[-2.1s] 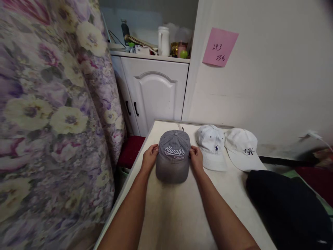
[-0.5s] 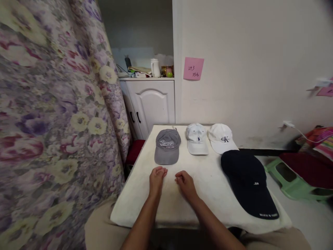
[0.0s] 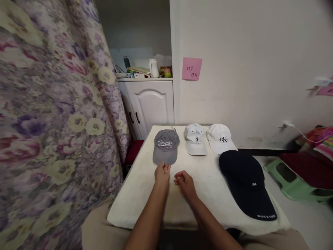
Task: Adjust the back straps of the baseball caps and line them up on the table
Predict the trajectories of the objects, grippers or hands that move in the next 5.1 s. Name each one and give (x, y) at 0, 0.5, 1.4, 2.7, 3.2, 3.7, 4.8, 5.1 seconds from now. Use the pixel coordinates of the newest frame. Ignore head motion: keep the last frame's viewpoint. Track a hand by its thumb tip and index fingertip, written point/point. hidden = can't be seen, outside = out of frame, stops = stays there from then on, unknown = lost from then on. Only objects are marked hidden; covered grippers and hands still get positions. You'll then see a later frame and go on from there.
navy baseball cap: (246, 183) (246, 183) (246, 183) (226, 171) (201, 174) (205, 190) (209, 216) (211, 218)
left hand: (161, 159)/(162, 158) (160, 158)/(161, 157) (177, 171)/(176, 168) (214, 160)/(215, 159) (185, 167)/(187, 159) (181, 172)/(184, 162) (179, 186)/(180, 191) (183, 187)/(184, 191)
right hand: (177, 177)/(176, 177) (180, 181)/(178, 181) (191, 189)/(189, 188) (216, 214)/(214, 218) (228, 187)/(222, 181) unknown

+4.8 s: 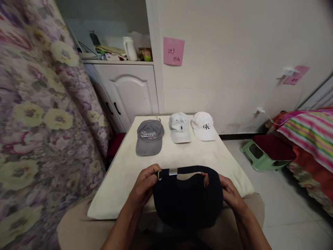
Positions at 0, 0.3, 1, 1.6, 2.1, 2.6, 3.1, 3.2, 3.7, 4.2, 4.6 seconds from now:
navy baseball cap: (188, 197) (190, 198) (192, 194) (203, 200) (200, 201) (198, 200) (199, 203) (199, 203) (199, 205) (201, 203) (197, 201)
left hand: (158, 175)/(160, 179) (160, 175)/(163, 179) (170, 171)/(169, 177) (189, 175)/(185, 184) (188, 174)/(184, 184) (179, 171)/(176, 180) (187, 186)/(188, 192) (188, 187)/(187, 194) (194, 180)/(195, 188) (194, 183)/(193, 186) (187, 185)/(186, 185)
right hand: (213, 187)/(205, 181) (216, 193)/(214, 189) (215, 184)/(210, 185) (196, 188)/(195, 182) (197, 191)/(201, 187) (198, 186)/(196, 185) (194, 188)/(194, 186) (194, 186)/(193, 185) (190, 184)/(190, 175) (202, 171)/(197, 169) (197, 182)/(194, 179)

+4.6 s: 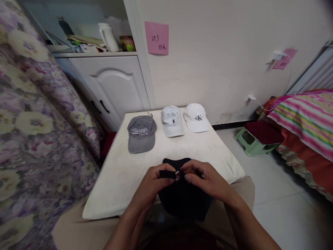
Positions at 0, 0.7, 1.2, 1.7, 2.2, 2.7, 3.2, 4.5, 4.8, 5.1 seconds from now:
navy baseball cap: (184, 194) (183, 190) (178, 176) (177, 166) (175, 170) (174, 171) (176, 173) (180, 168) (181, 168) (174, 178)
left hand: (176, 179)/(175, 179) (163, 155)/(163, 152) (160, 140)/(160, 138) (155, 144)/(157, 143) (155, 151)/(155, 147) (158, 152)/(159, 149) (157, 153)/(161, 150) (166, 174)/(168, 164) (174, 189)/(172, 172) (157, 200)/(161, 177)
right hand: (186, 176)/(183, 172) (213, 163)/(202, 160) (199, 161)/(193, 157) (198, 147)/(191, 147) (190, 148)/(188, 146) (189, 149)/(184, 149) (188, 150)/(184, 149) (197, 146)/(191, 144) (196, 147)/(191, 145) (194, 148)/(190, 146)

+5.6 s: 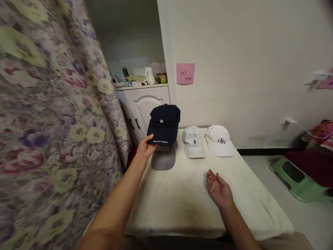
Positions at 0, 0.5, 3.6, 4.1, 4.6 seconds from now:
navy baseball cap: (164, 124) (162, 140) (164, 155) stops
left hand: (154, 138)/(154, 130) (154, 147)/(154, 141) (153, 146)/(154, 147) unknown
right hand: (214, 175)/(211, 171) (212, 176)/(211, 171) (176, 147)/(176, 147) stops

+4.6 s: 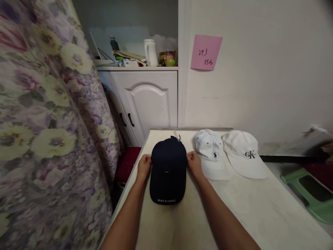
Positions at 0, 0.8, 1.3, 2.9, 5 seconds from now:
navy baseball cap: (168, 170) (168, 174) (168, 176) (183, 184) (183, 184)
right hand: (188, 156)/(187, 157) (189, 182)/(188, 181) (183, 190)/(186, 186) unknown

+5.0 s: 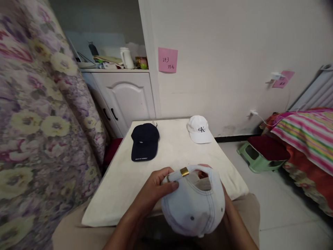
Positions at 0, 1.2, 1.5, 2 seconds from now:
pale blue polo baseball cap: (193, 201) (191, 217) (188, 218) (185, 220)
left hand: (180, 184)/(175, 185) (187, 200)/(186, 194) (184, 199)/(184, 195) (180, 193)/(176, 192)

